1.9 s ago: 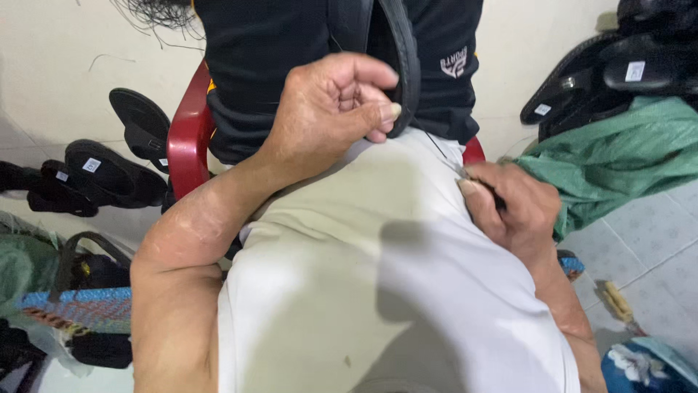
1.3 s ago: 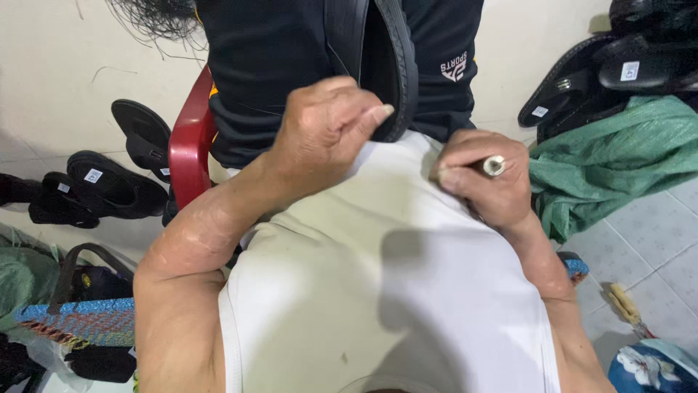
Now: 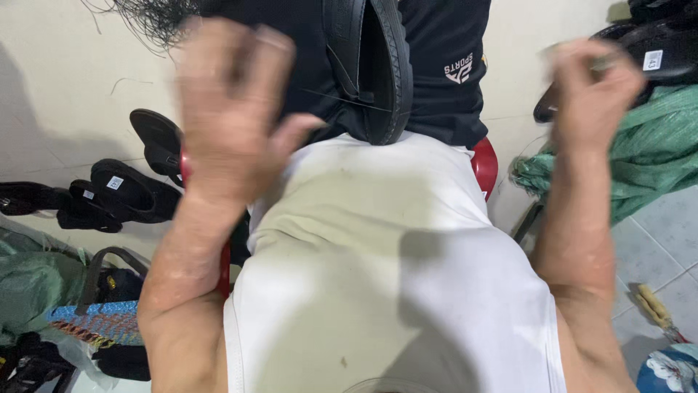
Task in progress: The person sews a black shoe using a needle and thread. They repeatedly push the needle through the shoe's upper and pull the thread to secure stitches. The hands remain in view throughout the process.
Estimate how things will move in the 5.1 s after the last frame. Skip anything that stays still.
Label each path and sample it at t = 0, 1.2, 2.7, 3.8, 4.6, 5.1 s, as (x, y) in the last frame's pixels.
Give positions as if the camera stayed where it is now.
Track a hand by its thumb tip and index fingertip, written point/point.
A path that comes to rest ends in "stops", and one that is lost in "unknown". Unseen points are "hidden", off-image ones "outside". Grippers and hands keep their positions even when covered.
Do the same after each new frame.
black sandal: (370, 60) (370, 60) (363, 53) (374, 40) (368, 51) (368, 51)
sewing awl with brass collar: (599, 66) (505, 130) (416, 110) (472, 158) (527, 99) (456, 122)
black sewing thread: (344, 100) (360, 106) hidden (432, 140) (455, 112) (404, 121)
left hand: (323, 123)/(274, 38) (307, 124)/(290, 123) (379, 121)/(366, 91) (382, 94)/(376, 67) (369, 121)/(363, 132) (364, 133)/(360, 157)
right hand: (559, 48)/(559, 55) (493, 154)/(469, 110) (400, 109)/(413, 107) (453, 156)/(462, 142) (485, 135)/(453, 129) (389, 126)/(391, 114)

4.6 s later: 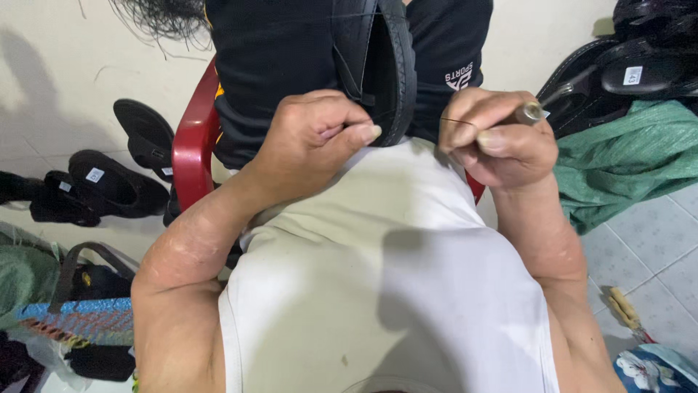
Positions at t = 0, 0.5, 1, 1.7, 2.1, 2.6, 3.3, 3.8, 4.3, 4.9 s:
black sandal: (376, 60) (376, 60) (376, 60) (376, 60) (376, 60) (376, 60) (377, 49) (376, 47) (369, 45) (383, 42)
sewing awl with brass collar: (529, 112) (458, 130) (611, 14) (489, 106) (501, 66) (498, 129) (447, 109) (427, 100) (430, 107) (447, 119)
black sewing thread: (458, 121) (409, 128) (461, 79) (419, 107) (426, 95) (379, 106) (375, 102) (370, 105) (364, 109) (391, 99)
left hand: (375, 126)/(367, 136) (373, 138)/(366, 161) (350, 101)/(331, 134) (368, 151)/(354, 142) (361, 79)/(356, 109) (365, 121)/(362, 130) (404, 122)/(380, 70) (399, 115)/(381, 71) (361, 120)/(366, 129) (387, 106)/(384, 110)
right hand: (487, 145)/(456, 137) (393, 131)/(396, 119) (555, 9)/(564, 37) (448, 114)/(424, 96) (456, 82)/(458, 113) (458, 134)/(457, 109) (445, 114)/(432, 106) (437, 103)/(407, 95) (418, 105)/(420, 99) (435, 121)/(442, 111)

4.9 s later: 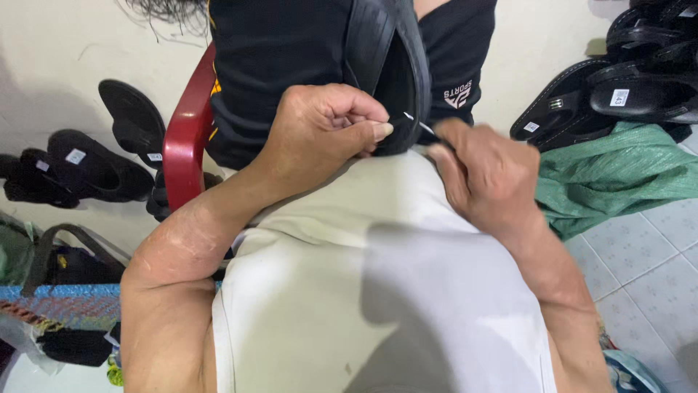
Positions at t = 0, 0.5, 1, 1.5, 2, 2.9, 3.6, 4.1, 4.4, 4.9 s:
black sandal: (388, 63) (380, 64) (383, 67) (383, 67) (383, 67) (382, 67) (385, 71) (377, 94) (377, 94) (383, 108)
sewing awl with brass collar: (445, 142) (460, 149) (527, 132) (589, 37) (622, 73) (453, 113) (447, 156) (487, 184) (441, 165) (434, 158)
black sewing thread: (393, 120) (386, 117) (388, 121) (438, 96) (367, 108) (420, 89) (443, 117) (410, 164) (208, 71) (374, 141)
left hand: (388, 126)/(385, 130) (366, 117)/(378, 110) (381, 129)/(369, 142) (368, 126)/(358, 142) (270, 91)/outside (368, 76)/(369, 108) (386, 121)/(377, 136) (389, 170)/(366, 176) (16, 50)/(9, 45) (392, 162)/(384, 124)
right hand: (433, 143)/(440, 133) (416, 136)/(422, 128) (485, 161)/(460, 148) (530, 34)/(535, 40) (587, 51)/(591, 73) (413, 88)/(411, 109) (412, 120)/(419, 148) (447, 162)/(453, 168) (433, 172)/(438, 152) (429, 156)/(424, 156)

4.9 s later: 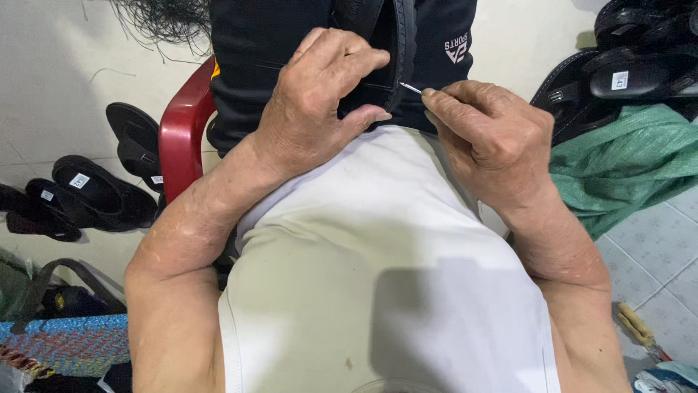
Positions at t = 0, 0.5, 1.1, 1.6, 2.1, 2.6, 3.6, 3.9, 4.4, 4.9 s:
black sandal: (380, 44) (375, 32) (372, 2) (390, 4) (375, 9) stops
sewing awl with brass collar: (438, 98) (416, 75) (427, 82) (450, 104) (458, 99) (450, 97) (436, 96) outside (581, 61) (511, 14)
black sewing thread: (373, 85) (366, 62) (356, 29) (400, 78) (391, 93) (402, 93) (380, 92) (479, 46) (358, 93) (413, 70)
left hand: (395, 113)/(383, 57) (386, 98)/(381, 40) (346, 49)/(358, 28) (387, 77)/(386, 71) (371, 81)/(373, 69) (369, 69)/(369, 85) (380, 96)/(369, 113) (334, 47)/(294, 93) (340, 102)/(310, 18) (359, 38)/(351, 73)
right hand: (433, 98)/(428, 96) (413, 77)/(394, 74) (419, 82)/(423, 82) (446, 102)/(446, 101) (415, 89)/(419, 95) (401, 100)/(416, 93) (388, 99)/(384, 87) outside/(638, 8) (537, 58)/(540, 62) (474, 23)/(462, 57)

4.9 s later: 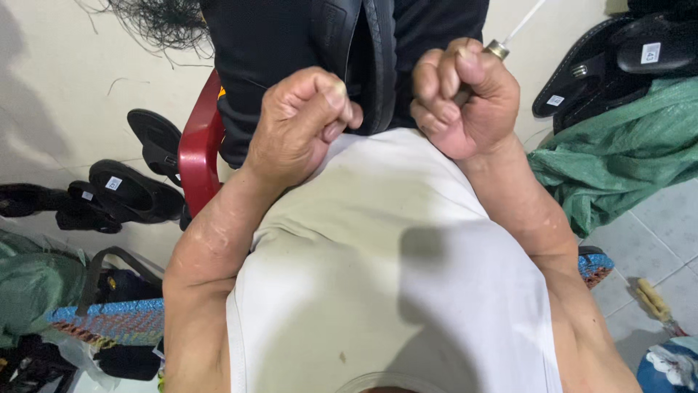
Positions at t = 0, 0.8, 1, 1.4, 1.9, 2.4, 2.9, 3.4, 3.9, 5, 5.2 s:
black sandal: (356, 55) (356, 55) (356, 55) (368, 48) (367, 43) (354, 43) (365, 35) (356, 29) (366, 37) stops
sewing awl with brass collar: (496, 50) (437, 115) (424, 112) (442, 105) (417, 93) (417, 99) (419, 96) (460, 139) (491, 146) hidden hidden
black sewing thread: (404, 96) (273, 100) (324, 101) (324, 101) (341, 103) (361, 105) (377, 94) (418, 128) (425, 128) (482, 45) (320, 89)
left hand: (343, 90)/(339, 119) (84, 77)/(92, 103) (201, 78)/(166, 67) (386, 114)/(369, 64) (384, 110)/(371, 55) (357, 113)/(353, 121) (371, 99)/(368, 102) (369, 86)/(366, 64) (379, 85)/(363, 107) (338, 86)/(320, 122) (205, 59)/(199, 110)
right hand: (460, 59)/(449, 91) (430, 125)/(431, 107) (416, 120)/(415, 105) (443, 102)/(421, 99) (423, 94)/(394, 90) (403, 97)/(409, 93) (404, 97)/(413, 97) (437, 146)/(450, 118) (435, 158)/(442, 157) outside outside

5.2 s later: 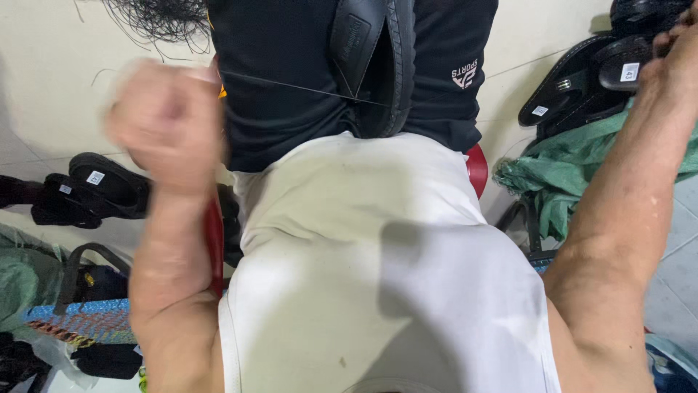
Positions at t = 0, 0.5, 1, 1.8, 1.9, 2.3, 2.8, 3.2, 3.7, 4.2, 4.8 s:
black sandal: (374, 55) (374, 55) (374, 55) (374, 55) (374, 55) (380, 51) (383, 49) (374, 49) (376, 42) (379, 36) (372, 45)
sewing awl with brass collar: hidden (498, 91) (502, 80) (439, 117) (439, 117) (445, 115) (437, 106) (422, 106) stops
black sewing thread: (316, 92) (439, 87) (419, 104) (319, 101) (364, 107) (364, 107) (359, 103) (355, 100) (356, 73) (373, 88) (340, 97)
left hand: (206, 64)/(197, 116) (361, 148)/(352, 146) (359, 118)/(352, 150) (246, 97)/(216, 77) (332, 127)/(321, 90) (402, 124)/(383, 64) (405, 118)/(386, 59) (375, 99)/(365, 82) (361, 87)/(372, 83) (360, 96)/(360, 105) (328, 128)/(312, 76)
right hand: outside/(691, 14) (458, 99)/(428, 77) (446, 94)/(464, 117) (436, 123)/(432, 112) (438, 122)/(432, 112) (453, 113)/(435, 108) (441, 103)/(421, 101) (415, 103)/(414, 96) (416, 100)/(422, 98) stops

